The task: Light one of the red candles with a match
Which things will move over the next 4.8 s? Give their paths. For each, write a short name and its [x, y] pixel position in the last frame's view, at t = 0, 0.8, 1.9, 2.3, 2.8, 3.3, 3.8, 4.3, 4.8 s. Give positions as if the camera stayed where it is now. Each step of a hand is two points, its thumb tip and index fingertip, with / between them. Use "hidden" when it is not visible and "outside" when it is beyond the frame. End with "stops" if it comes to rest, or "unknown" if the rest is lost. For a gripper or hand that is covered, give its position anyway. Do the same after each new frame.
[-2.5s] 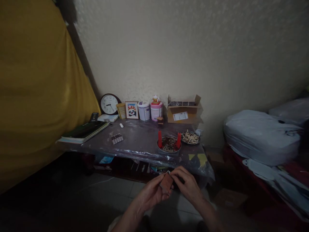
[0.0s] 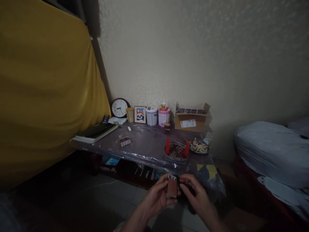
small brown matchbox: [172, 187] [171, 186] [173, 183] [173, 184] [173, 184] [174, 184] [173, 182] stops
left hand: [168, 181]/[171, 173] [167, 181]/[171, 173] [169, 186]/[170, 175] [172, 190]/[172, 176] [173, 191]/[173, 177] [172, 191]/[172, 175] [171, 188]/[170, 175] [170, 185]/[170, 176] [169, 184]/[170, 177]
right hand: [182, 184]/[180, 179] [175, 195]/[175, 177] [176, 190]/[176, 178] [177, 190]/[176, 178] [177, 190]/[176, 178] [177, 190]/[176, 178] [180, 186]/[178, 177] [186, 180]/[182, 178] [186, 179]/[184, 176]

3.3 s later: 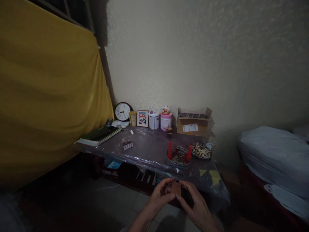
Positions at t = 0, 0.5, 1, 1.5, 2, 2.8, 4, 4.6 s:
small brown matchbox: [176, 189] [175, 187] [174, 187] [173, 186] [173, 185] [173, 183] [174, 179] [168, 179]
wooden matchstick: hidden hidden [181, 183] [182, 182] [181, 181] [179, 182] [187, 177] [202, 168]
left hand: [175, 196]/[174, 180] [173, 193]/[173, 180] [172, 190]/[172, 181] [172, 189]/[172, 182] [172, 189]/[173, 181] [171, 185]/[172, 181] [172, 180]/[173, 178] [167, 179]/[167, 179]
right hand: [180, 195]/[178, 184] [182, 192]/[181, 182] [189, 185]/[185, 183] [189, 184]/[187, 181] [188, 183]/[186, 179] [185, 187]/[181, 184] [191, 180]/[186, 177] [207, 173]/[203, 173]

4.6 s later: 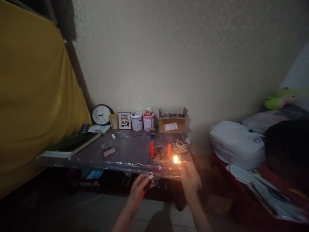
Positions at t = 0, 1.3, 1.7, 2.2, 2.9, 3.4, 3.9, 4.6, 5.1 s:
wooden matchstick: [178, 162] [175, 148] [173, 144] [172, 144] [172, 144] [172, 144] [175, 143] [189, 154] [189, 152]
right hand: [182, 165]/[180, 165] [178, 150]/[178, 150] [176, 146]/[176, 147] [175, 145]/[175, 146] [175, 146]/[175, 146] [176, 145]/[175, 146] [178, 144]/[179, 145] [194, 151]/[194, 154] [190, 151]/[190, 152]

